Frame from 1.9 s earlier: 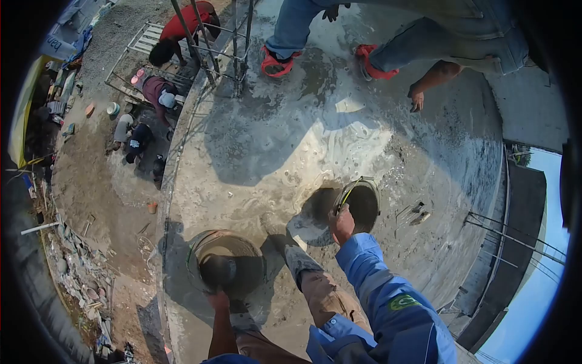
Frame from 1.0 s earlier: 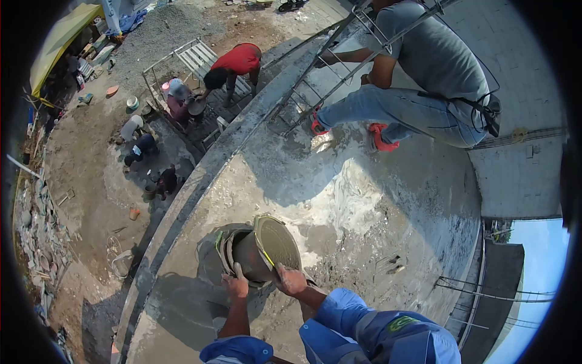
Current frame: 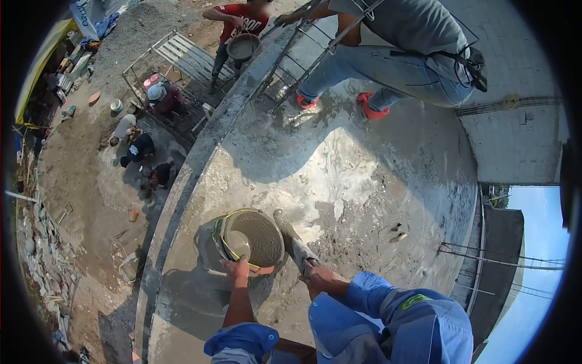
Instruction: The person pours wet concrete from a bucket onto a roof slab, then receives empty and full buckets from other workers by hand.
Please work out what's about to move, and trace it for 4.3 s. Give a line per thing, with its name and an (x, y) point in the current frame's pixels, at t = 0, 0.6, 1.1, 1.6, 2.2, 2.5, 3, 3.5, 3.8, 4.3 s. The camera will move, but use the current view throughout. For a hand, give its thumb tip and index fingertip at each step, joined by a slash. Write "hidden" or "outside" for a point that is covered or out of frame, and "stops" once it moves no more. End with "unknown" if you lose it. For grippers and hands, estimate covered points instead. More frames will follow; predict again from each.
cement-coated bucket with yellow handle and orange rim: (252, 241) (249, 238) (246, 238) (252, 235) (251, 236) (252, 236) (248, 237) (252, 238) (254, 235) (255, 230)
orange bucket with wire handle: (243, 47) (243, 47) (243, 47) (243, 47) (243, 47) (243, 47) (243, 47) (243, 47) (365, 154) (332, 183)
left hand: (243, 255)/(220, 260) (238, 251)/(224, 252) (232, 250)/(224, 250) (244, 248)/(231, 248) (244, 248)/(222, 251) (244, 249)/(222, 253) (240, 256)/(221, 253) (245, 258)/(226, 251) (250, 254)/(232, 248) (253, 241)/(230, 245)
right hand: (300, 281)/(302, 267) (304, 272)/(307, 262) (306, 274)/(307, 261) (304, 268)/(306, 259) (305, 267)/(307, 258) (305, 268)/(308, 259) (313, 245)/(317, 234) (353, 171)/(356, 158) (362, 169)/(362, 167) (349, 199)/(350, 199)

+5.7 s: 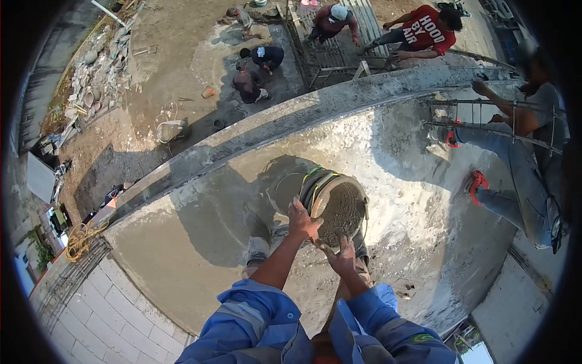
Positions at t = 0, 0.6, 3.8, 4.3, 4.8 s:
orange bucket with wire handle: (337, 210) (368, 212) (385, 201) (389, 200) (395, 200)
left hand: (321, 220)/(294, 197) (309, 220)/(295, 199) (331, 220)/(302, 199) (331, 220)/(302, 198) (337, 220)/(314, 204)
right hand: (323, 249)/(338, 236) (350, 270)/(361, 263) unknown

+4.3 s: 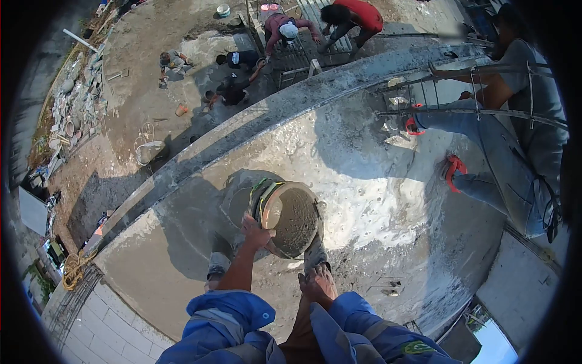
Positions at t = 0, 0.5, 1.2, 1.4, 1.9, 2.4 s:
left hand: (275, 233)/(246, 213) (282, 231)/(261, 217) (274, 232)/(256, 216) (274, 233)/(255, 215) (273, 234)/(248, 215) (267, 234)/(246, 212)

